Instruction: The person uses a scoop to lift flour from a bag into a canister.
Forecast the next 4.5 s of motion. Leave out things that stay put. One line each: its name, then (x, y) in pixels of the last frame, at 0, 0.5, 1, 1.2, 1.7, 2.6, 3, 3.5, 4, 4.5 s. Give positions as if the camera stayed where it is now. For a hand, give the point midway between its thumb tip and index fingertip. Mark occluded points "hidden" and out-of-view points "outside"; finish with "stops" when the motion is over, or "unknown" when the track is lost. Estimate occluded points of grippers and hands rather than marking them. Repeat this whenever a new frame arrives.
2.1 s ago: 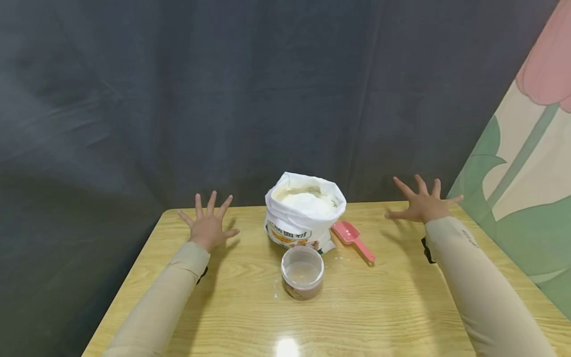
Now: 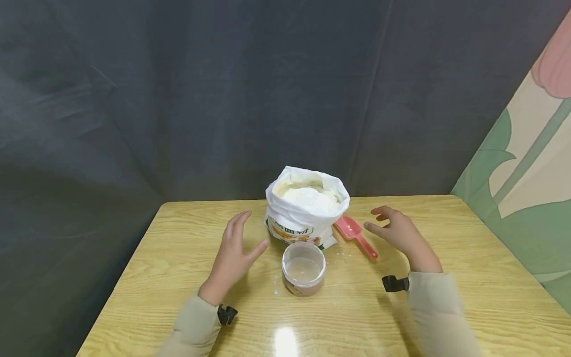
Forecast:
pink plastic scoop: (354, 234) (354, 234) (354, 234) (354, 234) (355, 234) (358, 231) (363, 229) (373, 216) (384, 206) (397, 197)
left hand: (265, 226) (285, 246) (303, 262) (305, 264) stops
right hand: (374, 219) (373, 235) (371, 244) (370, 247) (370, 249) (374, 239) (379, 235) (391, 225) (403, 216) (421, 206)

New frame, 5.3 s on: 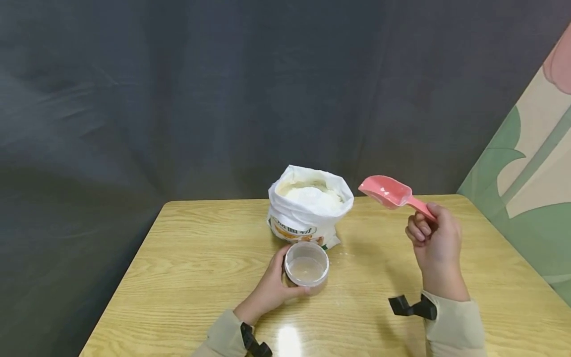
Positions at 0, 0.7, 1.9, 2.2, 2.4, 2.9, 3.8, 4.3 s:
pink plastic scoop: (398, 196) (364, 193) (347, 194) (345, 196) (342, 197) (337, 197) stops
right hand: (434, 209) (403, 197) (375, 195) (371, 197) (369, 198) (359, 200) (366, 202) (369, 201)

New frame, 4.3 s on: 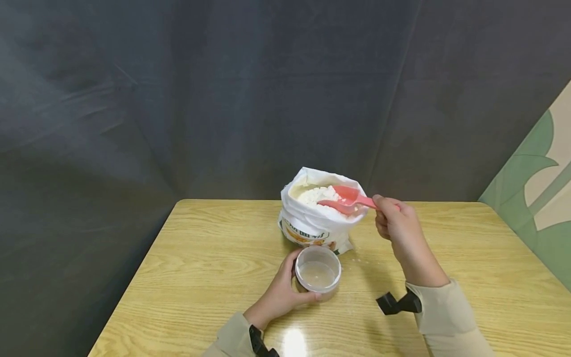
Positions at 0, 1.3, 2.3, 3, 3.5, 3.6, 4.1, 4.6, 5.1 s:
pink plastic scoop: (352, 200) (355, 204) (352, 232) (349, 240) (347, 246) (347, 246) (345, 251) (342, 255) (342, 257)
right hand: (386, 208) (400, 216) (392, 236) (390, 239) (387, 243) (386, 244) (378, 247) (374, 251) (370, 253)

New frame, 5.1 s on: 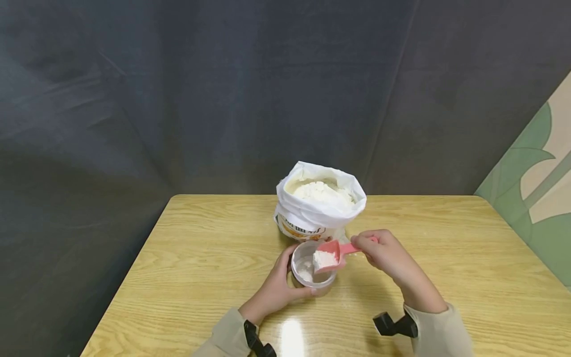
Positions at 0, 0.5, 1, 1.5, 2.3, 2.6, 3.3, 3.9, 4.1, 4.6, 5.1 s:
pink plastic scoop: (338, 252) (338, 252) hidden hidden (343, 249) (344, 246) (350, 228) (366, 207) (372, 201) (366, 195) (355, 196)

